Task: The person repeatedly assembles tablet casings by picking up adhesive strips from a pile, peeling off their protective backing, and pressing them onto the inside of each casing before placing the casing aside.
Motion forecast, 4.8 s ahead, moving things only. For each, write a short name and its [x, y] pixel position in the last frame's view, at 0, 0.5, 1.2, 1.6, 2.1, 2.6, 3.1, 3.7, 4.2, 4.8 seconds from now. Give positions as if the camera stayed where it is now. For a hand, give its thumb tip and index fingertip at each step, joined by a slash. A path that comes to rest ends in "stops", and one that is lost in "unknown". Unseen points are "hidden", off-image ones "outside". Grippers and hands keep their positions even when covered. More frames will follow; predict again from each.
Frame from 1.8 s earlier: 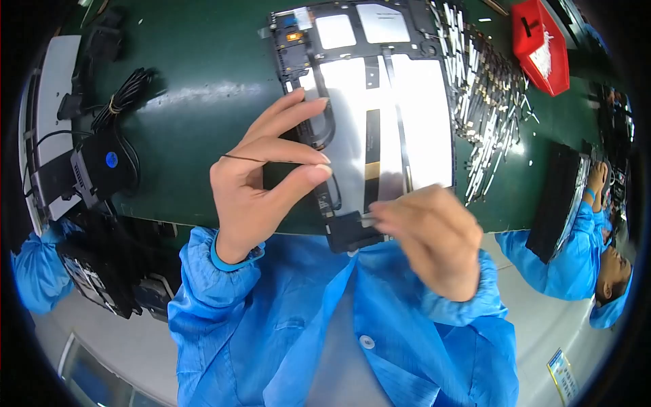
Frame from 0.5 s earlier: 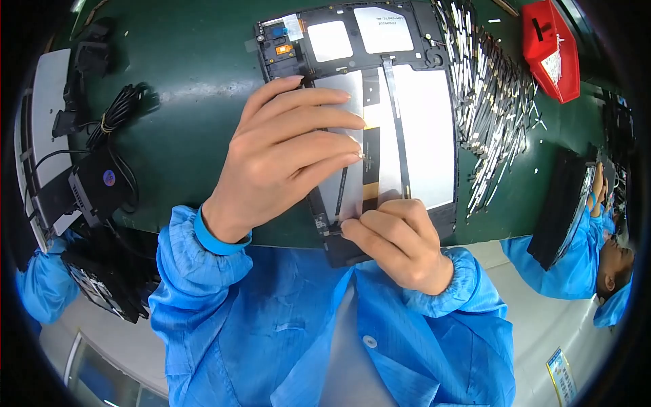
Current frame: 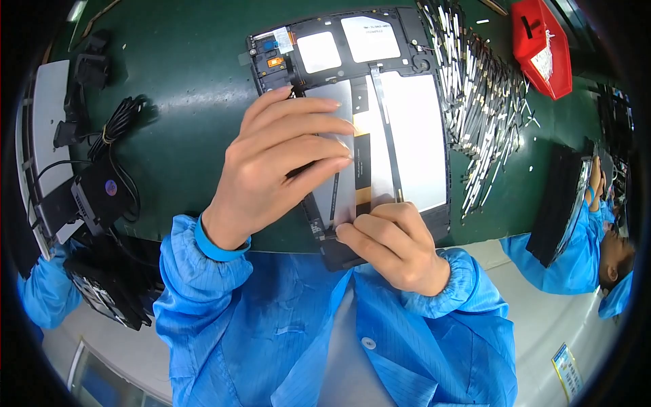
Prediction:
black and silver tablet casing: [356, 126] [356, 126] [356, 126] [356, 126] [336, 131] outside outside outside outside hidden
black and silver tablet casing: [576, 203] [576, 203] [576, 203] [576, 203] [576, 203] [576, 203] [540, 190] [547, 196] [533, 206] [362, 156]
black and silver tablet casing: hidden hidden hidden hidden hidden [581, 216] [523, 189] [537, 182] [497, 188] hidden
thin black adhesive cable strip: [341, 158] [340, 149] [342, 154] [342, 161] [306, 136] hidden hidden hidden hidden hidden
left hand: [338, 161]/[334, 155] [331, 254]/[330, 187] [338, 158]/[337, 97] [296, 159]/[235, 81] [236, 265]/[230, 196] unknown
right hand: [361, 249]/[349, 229] [358, 243]/[350, 227] [339, 271]/[349, 207] [378, 269]/[406, 202] [457, 283]/[479, 198] [565, 280]/[565, 258] [556, 255]/[551, 243] [566, 232]/[560, 220] [550, 260]/[546, 239] [515, 188]/[500, 177]

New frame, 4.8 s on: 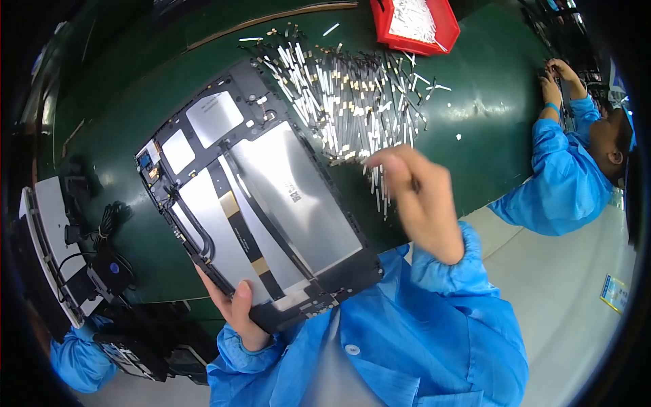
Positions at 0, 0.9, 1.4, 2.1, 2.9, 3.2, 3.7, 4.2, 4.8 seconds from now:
thin black adhesive cable strip: hidden [376, 121] [402, 159] [377, 162] [191, 324] [185, 333] [264, 214] [254, 215] [222, 232]
small black pry tool: hidden [415, 150] [402, 141] [382, 127] [307, 363] [295, 359] [271, 300] [273, 289] [267, 293]
left hand: [234, 283]/[197, 256] [240, 333]/[201, 289] [252, 349]/[245, 315] [262, 338]/[255, 309] [257, 390]/[254, 356] [270, 384]/[253, 373] [238, 304]/[228, 287] [248, 289]/[228, 278] [240, 287]/[228, 271]
right hand: [380, 166]/[372, 162] [387, 147]/[388, 145] [403, 122]/[402, 123] [371, 131]/[376, 118] [282, 375]/[273, 365] [272, 377]/[270, 368] [266, 304]/[258, 297] [273, 293]/[267, 285] [273, 295]/[263, 288]

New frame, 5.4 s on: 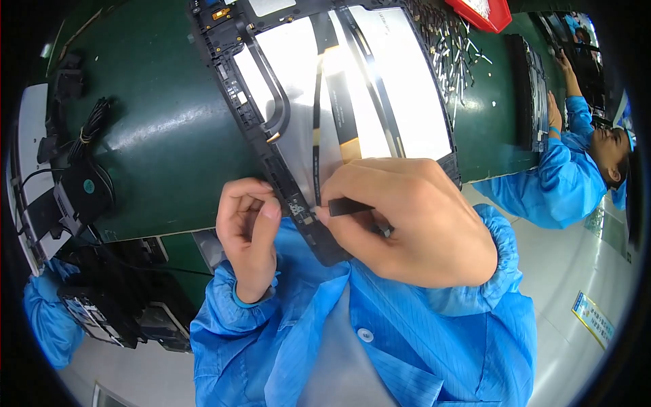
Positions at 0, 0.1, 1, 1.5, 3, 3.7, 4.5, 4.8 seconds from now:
thin black adhesive cable strip: [316, 117] [291, 116] [273, 120] [312, 118] [269, 122] [271, 124] hidden hidden
small black pry tool: [349, 207] [342, 208] [345, 201] [348, 204] [346, 203] [338, 207] [366, 273] [395, 257]
left hand: [273, 200]/[264, 184] [271, 198]/[262, 182] [270, 199]/[266, 183] [263, 199]/[263, 185] [275, 237]/[272, 219] [299, 217]/[272, 199] [297, 245]/[287, 237] [320, 248]/[310, 243]
right hand: [345, 215]/[338, 200] [340, 216]/[334, 202] [344, 211]/[333, 194] [349, 211]/[343, 201] [336, 212]/[330, 197] [335, 214]/[321, 196] [332, 257]/[321, 238] [350, 249]/[326, 224]

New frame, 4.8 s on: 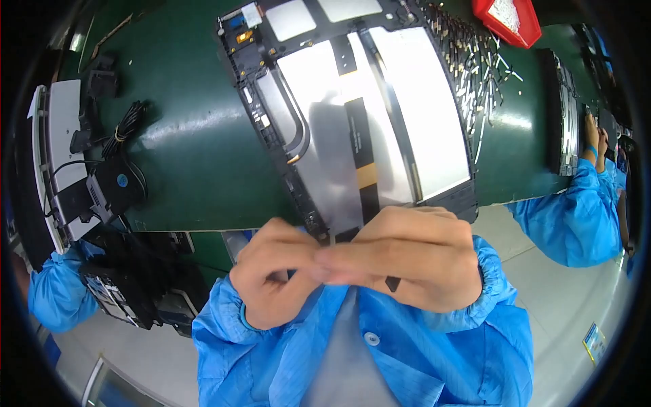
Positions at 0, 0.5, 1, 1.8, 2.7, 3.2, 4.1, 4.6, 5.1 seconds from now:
black and silver tablet casing: [353, 120] [353, 120] [354, 112] [356, 111] [349, 105] [349, 105] [349, 105] [349, 105] [355, 113]
thin black adhesive cable strip: hidden [378, 300] [292, 244] [290, 218] [337, 153] [338, 150] [334, 135] [330, 125] [335, 140]
small black pry tool: [393, 283] hidden hidden [387, 231] hidden hidden hidden hidden hidden
left hand: [330, 263]/[321, 258] [357, 266]/[370, 257] [328, 225]/[315, 202] [324, 202]/[318, 187] [324, 145]/[322, 133] [322, 144]/[324, 135] [333, 249]/[322, 134] [329, 112]/[284, 17] [316, 225]/[267, 157]
right hand: [354, 270]/[333, 248] [562, 46]/[560, 33] [486, 229]/[450, 201] [366, 246]/[351, 220] [364, 244]/[350, 220] [361, 242]/[350, 220] [357, 245]/[351, 228] [342, 273]/[349, 193] [364, 303]/[367, 193]

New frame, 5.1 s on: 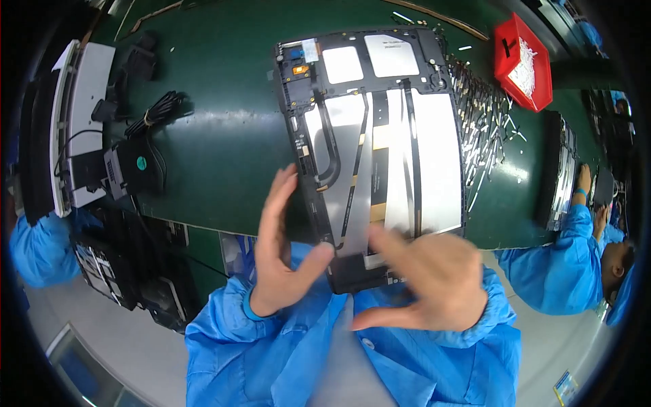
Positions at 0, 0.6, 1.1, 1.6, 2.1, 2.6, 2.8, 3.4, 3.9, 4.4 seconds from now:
black and silver tablet casing: [374, 153] [371, 146] outside outside outside hidden hidden hidden hidden hidden
black and silver tablet casing: hidden hidden [381, 147] [381, 147] [381, 147] [381, 147] [381, 147] [367, 155] stops
thin black adhesive cable strip: [355, 175] [343, 137] outside outside hidden hidden hidden hidden hidden hidden
thin black adhesive cable strip: hidden hidden hidden hidden [517, 188] [401, 281] [336, 289] [405, 228] [398, 176] [362, 162]
small black pry tool: hidden [505, 232] [525, 211] [482, 177] [535, 220] [480, 266] [446, 288] [433, 253] [366, 240] [353, 236]
left hand: [326, 245]/[293, 178] [328, 278]/[273, 189] outside outside [396, 277]/[418, 247] [439, 302]/[444, 285] [418, 318]/[433, 290] [306, 280]/[317, 239] [277, 256]/[314, 261] [322, 235]/[307, 214]
right hand: [358, 316]/[378, 227] [466, 236]/[475, 162] [511, 191]/[506, 177] [478, 174]/[484, 176] [519, 213]/[515, 216] [457, 283]/[451, 285] [409, 325]/[396, 315] [376, 251]/[377, 240] [355, 235]/[359, 230] [355, 237]/[353, 224]

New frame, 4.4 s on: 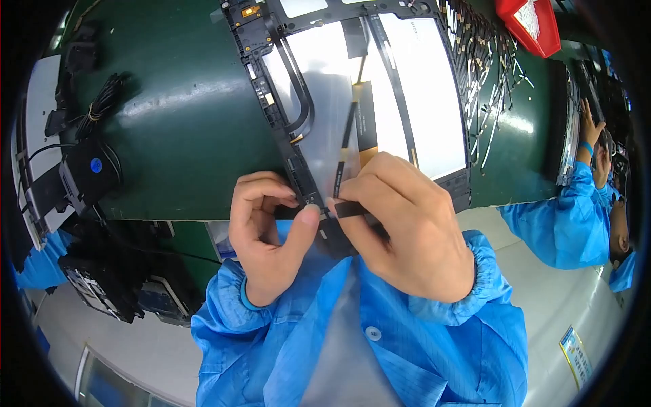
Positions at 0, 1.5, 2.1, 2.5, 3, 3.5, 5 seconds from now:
thin black adhesive cable strip: [353, 110] [275, 308] [311, 294] [339, 281] [266, 197] [280, 176] [320, 170]
small black pry tool: [352, 210] [361, 243] [410, 255] hidden hidden hidden hidden
white backing paper strip: hidden [275, 308] [528, 110] [572, 44] hidden hidden hidden
left hand: [311, 210]/[289, 187] [280, 232]/[290, 213] [327, 251]/[325, 230] [347, 230]/[357, 226] [315, 173]/[311, 153] [318, 168]/[315, 150] [314, 171]/[311, 152]
right hand: [354, 210]/[351, 195] [325, 247]/[323, 226] [363, 242]/[354, 227] [584, 56]/[580, 47] [384, 225]/[369, 202] [373, 225]/[357, 199] [372, 226]/[356, 200]

